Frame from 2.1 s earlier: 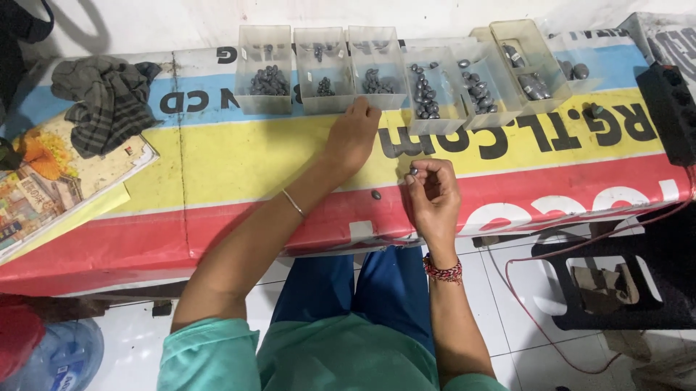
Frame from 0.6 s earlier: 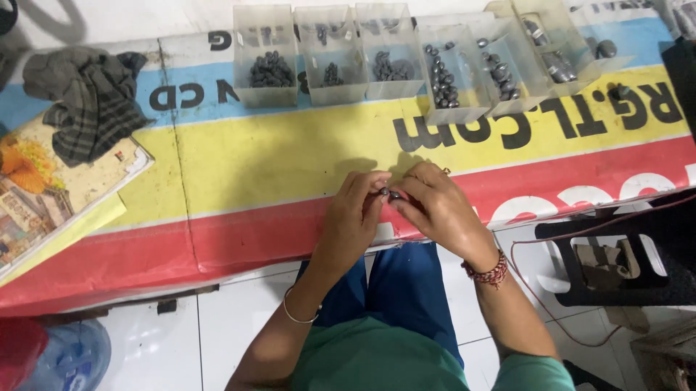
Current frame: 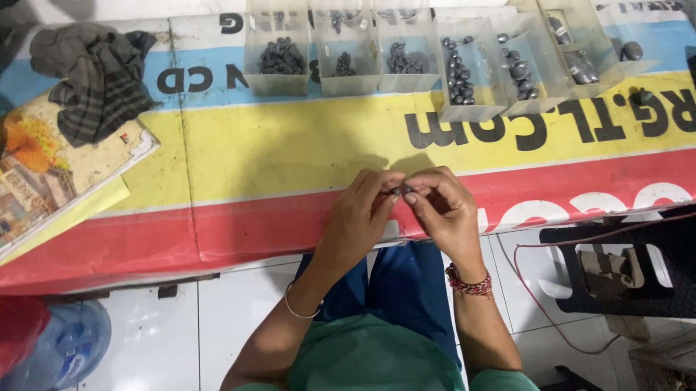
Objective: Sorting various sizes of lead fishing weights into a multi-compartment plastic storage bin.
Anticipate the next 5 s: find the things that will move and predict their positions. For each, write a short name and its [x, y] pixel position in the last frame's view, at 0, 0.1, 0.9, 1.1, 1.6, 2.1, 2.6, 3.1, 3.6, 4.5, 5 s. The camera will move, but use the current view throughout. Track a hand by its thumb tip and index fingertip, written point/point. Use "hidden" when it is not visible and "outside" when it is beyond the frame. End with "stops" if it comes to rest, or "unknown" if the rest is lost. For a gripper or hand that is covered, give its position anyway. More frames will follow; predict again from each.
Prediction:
translucent plastic bin: [406, 47] [406, 47] [406, 47] [406, 47] [406, 47] [406, 47] [406, 85] [414, 117] [410, 139] [361, 138] [355, 136]
pile of small lead weights: [407, 61] [407, 61] [407, 61] [407, 61] [407, 61] [407, 61] [403, 104] [414, 139] [412, 162] [363, 161] [362, 165]
shiny oval lead weight: [408, 189] [405, 192] [438, 181] [439, 183] [430, 183] hidden hidden hidden hidden hidden hidden
left hand: [394, 197]/[402, 177] [396, 197]/[403, 177] [471, 78]/[477, 82] [470, 120]/[475, 120] [402, 207]/[407, 196] [399, 210]/[405, 187] [391, 197]/[385, 162] [394, 201]/[384, 163] [402, 206]/[387, 158] [398, 203]/[381, 157] [392, 203]/[379, 155]
right hand: [400, 194]/[403, 182] [400, 196]/[402, 183] [437, 185]/[441, 177] [438, 186]/[442, 178] [426, 188]/[430, 178] [450, 90]/[448, 74] [414, 137]/[418, 129] [425, 174]/[434, 162] [431, 195]/[435, 188] [393, 197]/[391, 171] [378, 196]/[391, 162]

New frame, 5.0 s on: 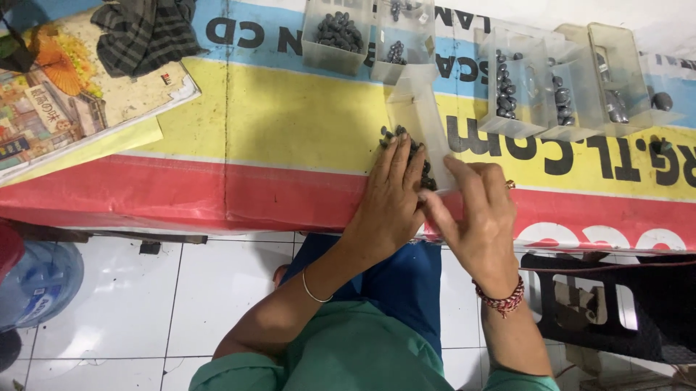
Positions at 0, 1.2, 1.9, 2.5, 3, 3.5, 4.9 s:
translucent plastic bin: [423, 125] [475, 125] [466, 102] [465, 51] stops
translucent bin of shiny medium weights: [514, 85] [514, 85] [514, 85] [522, 79] [523, 70] [525, 52] [525, 52]
pile of small lead weights: [415, 155] [413, 164] [417, 162] [417, 169] stops
left hand: [426, 200]/[427, 150] [434, 211]/[435, 168] [435, 210]/[434, 169] [435, 210]/[435, 172] [434, 208]/[436, 168] [416, 183]/[416, 145] [457, 78]/[475, 62]
right hand: [424, 190]/[447, 158] [526, 152]/[536, 144] [496, 138]/[500, 132] [503, 132]/[513, 106] [501, 118]/[509, 90] [481, 118]/[491, 106] [467, 89]/[478, 76]

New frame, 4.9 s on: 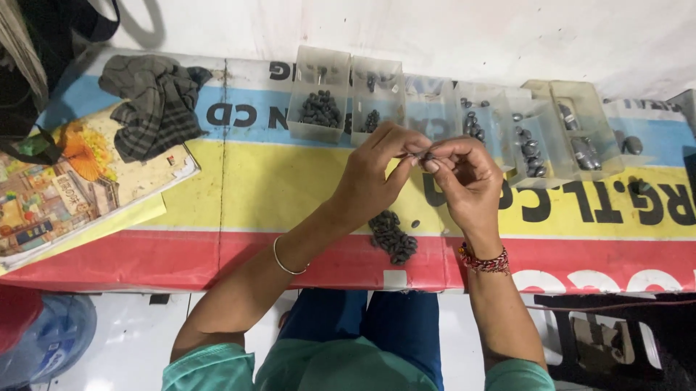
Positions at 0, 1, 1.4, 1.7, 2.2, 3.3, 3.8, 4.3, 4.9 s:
small dark lead weight: [428, 156] [413, 169] [446, 133] [417, 143] [417, 143] hidden hidden hidden hidden
left hand: [415, 153]/[427, 142] [407, 168]/[409, 143] [390, 169]/[401, 163] [378, 192]/[376, 185] [368, 187]/[366, 189] [411, 161]/[416, 151] [412, 165]/[414, 158] [405, 162]/[414, 138] [368, 196]/[368, 196]
right hand: [428, 159]/[436, 149] [407, 169]/[408, 157] [456, 134]/[456, 131] [438, 137]/[437, 133] [377, 193]/[375, 188] [419, 166]/[426, 155] [425, 168]/[435, 161] [417, 155]/[421, 154] [398, 178]/[397, 182]

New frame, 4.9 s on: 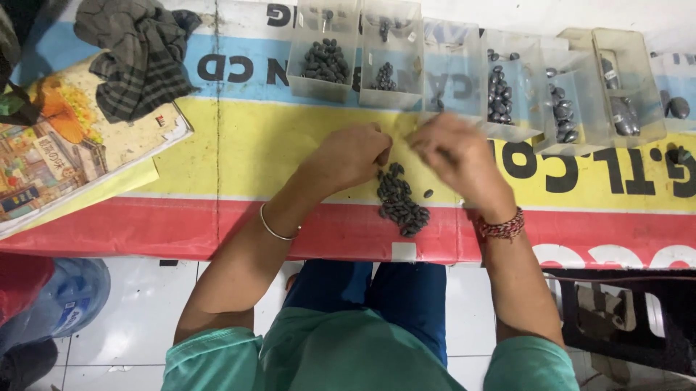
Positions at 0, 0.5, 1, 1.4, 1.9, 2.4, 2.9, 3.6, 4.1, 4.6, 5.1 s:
left hand: [376, 163]/[377, 163] [374, 159]/[373, 161] [418, 120]/[417, 117] [424, 124]/[428, 112] [428, 129]/[431, 118] [419, 122]/[430, 99] [406, 180]/[395, 168] [397, 160]/[395, 155] [427, 132]/[430, 121] [432, 137]/[433, 126] [428, 130]/[435, 118]
right hand: [411, 144]/[410, 148] [395, 167]/[394, 162] [430, 126]/[430, 116] [434, 129]/[442, 115] [437, 131]/[446, 118] [437, 122]/[439, 120] [466, 99]/[466, 100] [415, 171]/[411, 167] [434, 141]/[445, 125] [434, 139]/[446, 127] [443, 134]/[448, 125]

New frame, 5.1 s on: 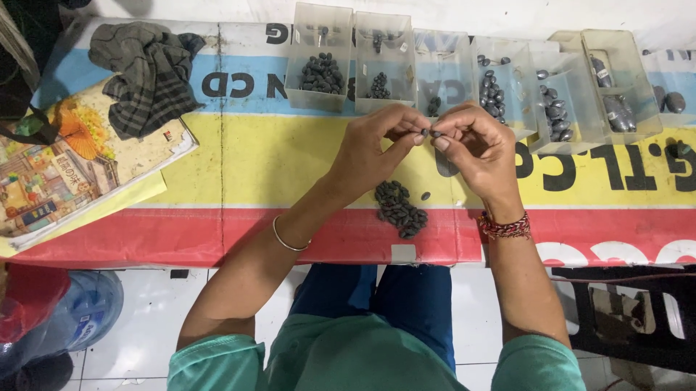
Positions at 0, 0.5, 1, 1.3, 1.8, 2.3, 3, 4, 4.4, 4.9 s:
small dark lead weight: hidden hidden hidden hidden [419, 139] [426, 138] [438, 134] hidden hidden hidden
small dark lead weight: hidden hidden hidden hidden hidden hidden hidden hidden [406, 193] [426, 157]
left hand: [420, 133]/[426, 122] [421, 141]/[423, 101] [375, 177]/[377, 173] [373, 175]/[368, 173] [409, 144]/[407, 138] [418, 140]/[420, 128] [419, 139]/[420, 128] [401, 164]/[397, 162] [387, 175]/[383, 173] [402, 154]/[407, 146]
right hand: [435, 137]/[439, 127] [440, 123]/[433, 122] [425, 139]/[421, 139] [402, 183]/[396, 178] [417, 147]/[420, 133] [426, 144]/[433, 133] [436, 138]/[449, 129] [462, 100]/[462, 99] [413, 196]/[412, 188] [425, 159]/[417, 153]

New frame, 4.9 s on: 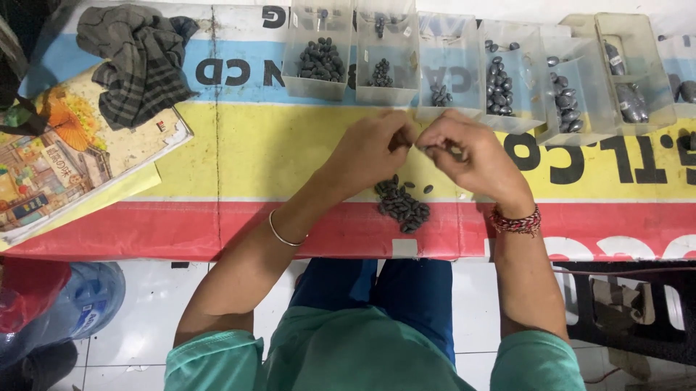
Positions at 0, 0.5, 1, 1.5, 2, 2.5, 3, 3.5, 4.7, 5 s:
small dark lead weight: [428, 150] [429, 127] [431, 124] [431, 124] [427, 127] [452, 101] hidden hidden hidden hidden
small dark lead weight: hidden hidden hidden hidden hidden hidden hidden [432, 142] [438, 125] [436, 127]
left hand: [404, 146]/[409, 138] [421, 127]/[422, 114] [419, 121]/[420, 113] [424, 129]/[423, 113] [419, 129]/[421, 105] [426, 131]/[430, 102] [409, 174]/[409, 170] [423, 135]/[425, 131] [424, 124]/[427, 116] [427, 126]/[428, 119]
right hand: [427, 152]/[419, 145] [428, 139]/[431, 122] [434, 129]/[436, 111] [436, 128]/[438, 109] [423, 133]/[426, 115] [459, 92]/[458, 93] [428, 181]/[424, 181] [433, 154]/[429, 139] [439, 129]/[446, 118] [432, 131]/[440, 120]

